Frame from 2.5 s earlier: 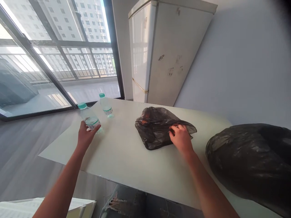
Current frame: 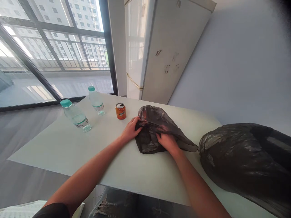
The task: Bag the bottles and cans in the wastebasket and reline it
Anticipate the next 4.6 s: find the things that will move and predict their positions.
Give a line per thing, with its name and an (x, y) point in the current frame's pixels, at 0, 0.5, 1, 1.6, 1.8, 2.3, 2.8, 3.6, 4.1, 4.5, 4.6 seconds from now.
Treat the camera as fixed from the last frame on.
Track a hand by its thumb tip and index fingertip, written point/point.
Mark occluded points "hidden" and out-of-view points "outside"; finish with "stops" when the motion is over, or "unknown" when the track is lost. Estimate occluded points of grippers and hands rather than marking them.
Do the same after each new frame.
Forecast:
orange soda can: hidden hidden (164, 144) (155, 143) (150, 152) (115, 130) (110, 130) (107, 133) stops
black plastic bag: (158, 128) (162, 132) (159, 130) (157, 133) (156, 133) (157, 136) (161, 141) (152, 165) (141, 170) (147, 167) (149, 171)
left hand: (141, 127)/(142, 121) (138, 136)/(149, 127) (137, 128)/(143, 118) (135, 127)/(140, 128) (150, 151)/(147, 140) (119, 138)/(113, 126) (115, 136)/(105, 122) (133, 142)/(137, 138) (112, 140)/(112, 133) (126, 127)/(124, 128) (135, 129)/(131, 130)

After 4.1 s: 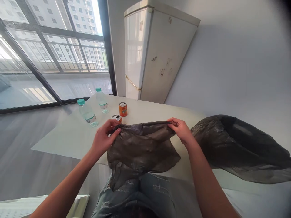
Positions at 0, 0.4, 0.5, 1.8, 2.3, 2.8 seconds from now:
black plastic bag: (143, 150) (147, 149) (149, 149) (161, 149) (161, 152) (137, 164)
left hand: (121, 128)/(119, 124) (130, 119)/(129, 121) (137, 120)/(134, 121) (158, 162)/(160, 151) (144, 173)/(145, 175) (135, 157)/(141, 166)
right hand: (166, 124)/(166, 123) (170, 118)/(171, 123) (169, 119)/(170, 125) (162, 137)/(162, 132) (185, 121)/(184, 118) (141, 185)/(128, 164)

